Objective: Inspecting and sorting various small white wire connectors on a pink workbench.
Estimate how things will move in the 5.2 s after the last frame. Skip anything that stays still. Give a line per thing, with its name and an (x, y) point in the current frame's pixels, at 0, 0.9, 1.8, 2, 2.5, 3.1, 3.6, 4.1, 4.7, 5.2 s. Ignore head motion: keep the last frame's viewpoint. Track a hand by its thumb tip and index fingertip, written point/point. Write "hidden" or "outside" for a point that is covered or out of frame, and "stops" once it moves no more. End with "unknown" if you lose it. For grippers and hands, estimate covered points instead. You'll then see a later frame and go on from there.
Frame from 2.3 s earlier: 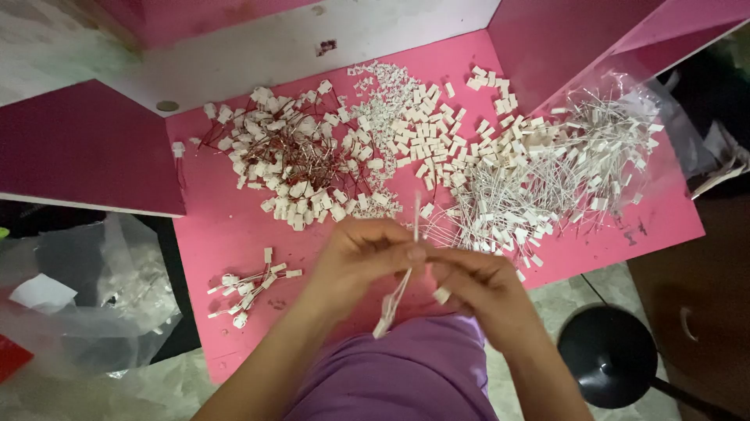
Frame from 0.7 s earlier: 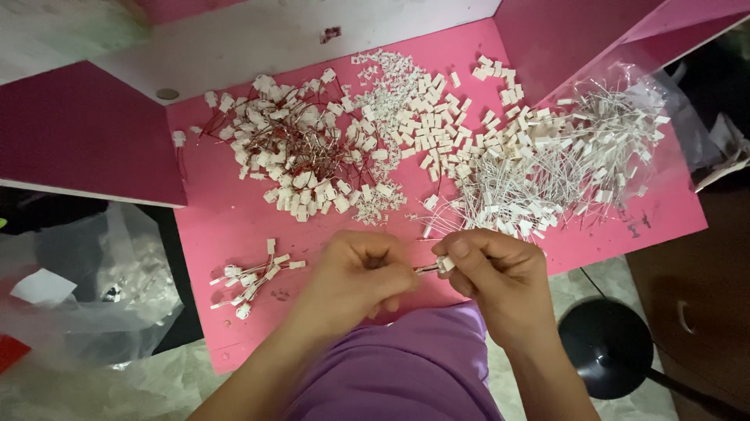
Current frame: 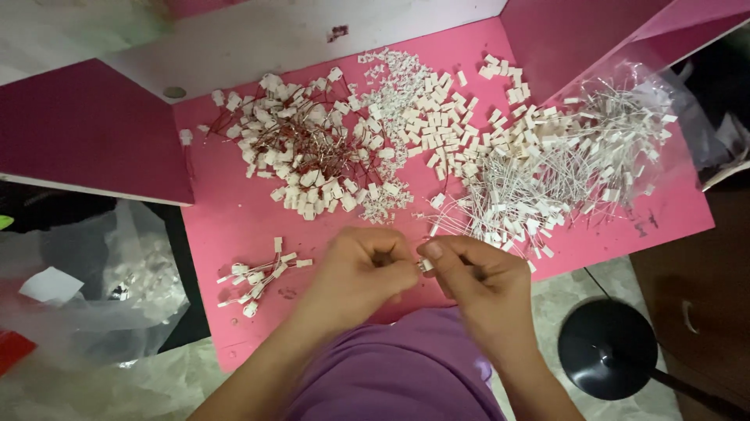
white connector housing with red wires: (427, 265) (412, 263) (420, 267) (419, 268) (414, 277) (421, 268) (425, 267) (421, 265) (420, 283) (420, 252)
white-wired connector: (417, 268) (385, 271) (405, 267) (404, 267) (401, 268) (398, 269) hidden hidden (389, 292) (405, 282)
left hand: (413, 272)/(404, 283) (399, 267)/(388, 269) (398, 270)/(398, 258) (397, 274)/(397, 262) (393, 290)/(395, 270) (403, 276)/(397, 262) (407, 277)/(403, 264) (404, 276)/(403, 263) (387, 231)/(383, 230) (415, 232)/(417, 233)
right hand: (434, 251)/(424, 246) (419, 246)/(408, 252) (427, 242)/(422, 268) (423, 245)/(421, 269) (413, 253)/(423, 286) (430, 240)/(417, 267) (436, 246)/(420, 261) (437, 244)/(420, 257) (427, 266)/(422, 277) (427, 235)/(419, 254)

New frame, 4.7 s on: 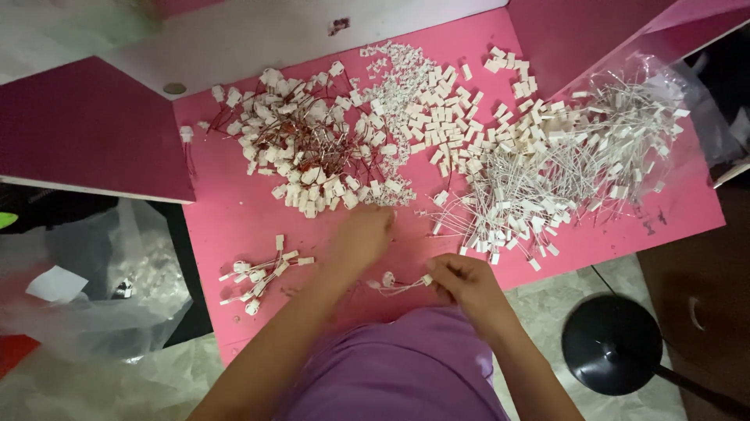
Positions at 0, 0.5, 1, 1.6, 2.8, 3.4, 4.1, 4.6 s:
white connector housing with red wires: (424, 281) (425, 250) (442, 265) (454, 273) hidden hidden hidden hidden
white-wired connector: (393, 290) (409, 281) (429, 268) (436, 277) hidden hidden hidden hidden
red-wired white connector: hidden hidden hidden hidden hidden (360, 235) (394, 249) (422, 259)
left hand: (391, 227)/(387, 226) (419, 230)/(422, 230) (432, 258)/(441, 242) (438, 290)/(445, 262) (313, 217)/(311, 207) (355, 215)/(357, 214) (392, 235)/(399, 238) (423, 273)/(416, 274)
right hand: (431, 264)/(426, 275) (431, 232)/(423, 251) (454, 249)/(441, 246) (472, 260)/(467, 258) (438, 241)/(426, 243) (383, 250)/(371, 244) (402, 282)/(395, 268) (440, 255)/(432, 250)

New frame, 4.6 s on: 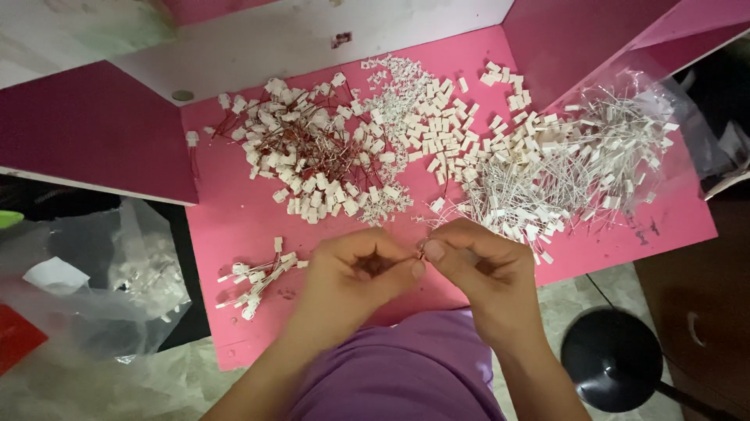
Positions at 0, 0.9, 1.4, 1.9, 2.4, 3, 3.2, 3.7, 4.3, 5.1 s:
red-wired white connector: (416, 255) (356, 305) (357, 311) (354, 307) hidden hidden hidden (402, 265) (398, 265) (396, 266)
left hand: (417, 268)/(411, 269) (393, 279)/(385, 281) (395, 289)/(383, 291) (391, 282)/(382, 286) (388, 272)/(390, 275) (389, 269)/(385, 276) (394, 267)/(390, 273) (391, 266)/(394, 270) (391, 275)/(389, 276) (403, 220)/(398, 218)
right hand: (434, 251)/(426, 246) (433, 266)/(415, 222) (442, 261)/(426, 232) (422, 268)/(423, 245) (416, 265)/(422, 246) (413, 266)/(419, 248) (414, 266)/(422, 245) (428, 252)/(411, 250) (417, 259)/(405, 253) (423, 243)/(417, 246)

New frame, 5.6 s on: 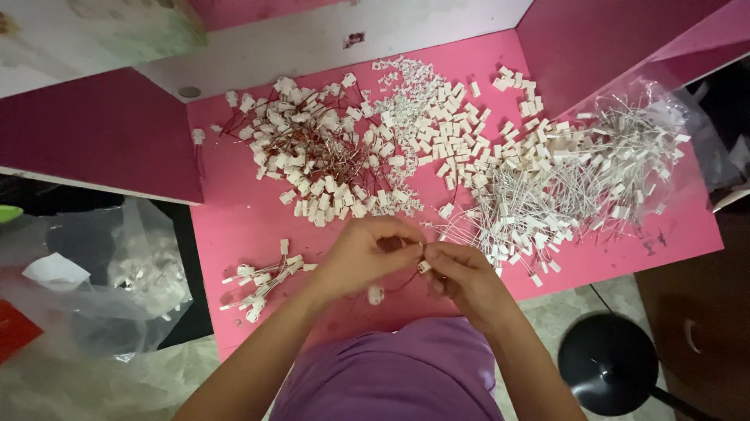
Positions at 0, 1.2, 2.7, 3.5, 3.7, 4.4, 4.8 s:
red-wired white connector: (387, 290) (403, 295) (418, 338) (467, 332) (459, 333) (499, 339) (495, 346)
white rectangular connector housing: (424, 267) (433, 298) (436, 308) (485, 280) (483, 282) (493, 290) (489, 293)
white-wired connector: hidden hidden (424, 259) (447, 250) (449, 253) (431, 295) (453, 263)
left hand: (416, 252)/(426, 243) (416, 268)/(417, 266) (430, 257)/(436, 253) (450, 268)/(451, 266) (448, 269)/(450, 271) (445, 271)/(476, 295) (446, 269)/(453, 282)
right hand: (434, 252)/(425, 260) (441, 289)/(436, 291) (430, 286)/(415, 279) (480, 242)/(472, 250) (477, 243)/(471, 250) (473, 252)/(466, 248) (473, 254)/(466, 259)

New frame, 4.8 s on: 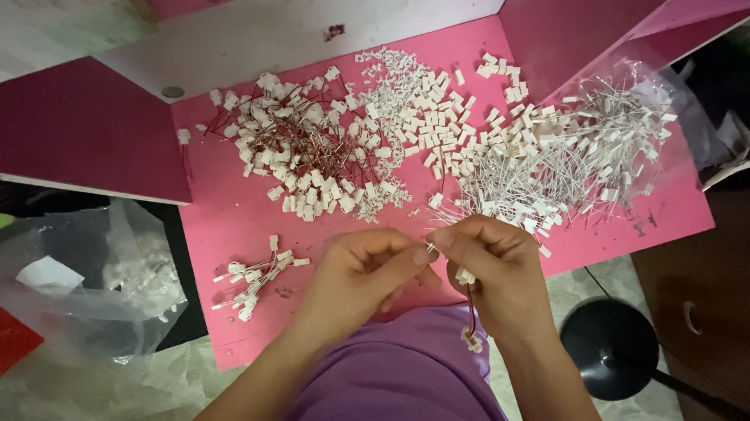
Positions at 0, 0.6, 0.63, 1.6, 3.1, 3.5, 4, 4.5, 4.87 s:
red-wired white connector: (472, 329) (455, 331) (449, 327) (418, 264) hidden hidden hidden hidden hidden
white rectangular connector housing: (465, 276) (452, 276) (452, 270) (446, 242) (439, 241) (434, 242) (427, 245) stops
white-wired connector: (429, 248) (418, 245) (419, 241) (420, 254) (414, 252) (403, 258) (390, 264) (413, 247) (390, 256)
left hand: (421, 254)/(430, 267) (409, 255)/(410, 260) (406, 260)/(408, 264) (404, 272)/(389, 282) (401, 266)/(388, 273) (412, 258)/(406, 267) (411, 259)/(401, 259) (406, 253)/(408, 256) (409, 251)/(400, 251)
right hand: (449, 238)/(442, 244) (439, 239)/(436, 251) (446, 235)/(439, 248) (454, 250)/(441, 225) (445, 246)/(438, 222) (436, 247)/(429, 224) (428, 246)/(421, 228) (436, 242)/(425, 226) (427, 245)/(419, 231)

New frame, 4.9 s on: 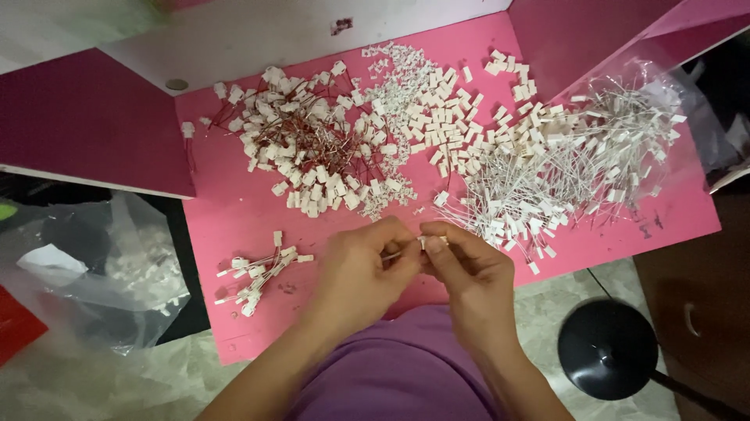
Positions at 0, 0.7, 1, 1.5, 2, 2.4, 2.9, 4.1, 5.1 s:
red-wired white connector: hidden (413, 260) (390, 259) hidden hidden hidden hidden hidden hidden
white rectangular connector housing: (431, 242) (436, 250) (415, 246) (429, 238) (431, 238) (360, 260) hidden hidden hidden
white-wired connector: (396, 254) (393, 268) (377, 268) hidden hidden hidden hidden hidden hidden
red-wired white connector: hidden hidden hidden hidden hidden hidden hidden (377, 229) (358, 312)
left hand: (415, 249)/(406, 248) (385, 215)/(387, 205) (411, 219)/(414, 212) (419, 245)/(425, 231) (419, 252)/(421, 233) (343, 269)/(349, 256) (323, 234)/(314, 225) (367, 221)/(374, 213) (399, 253)/(408, 263)
right hand: (434, 243)/(425, 229) (443, 240)/(436, 242) (420, 233)/(410, 235) (442, 228)/(440, 226) (445, 225)/(443, 230) (382, 262)/(374, 260) (430, 222)/(427, 223) (384, 227)/(373, 220) (423, 234)/(412, 235)

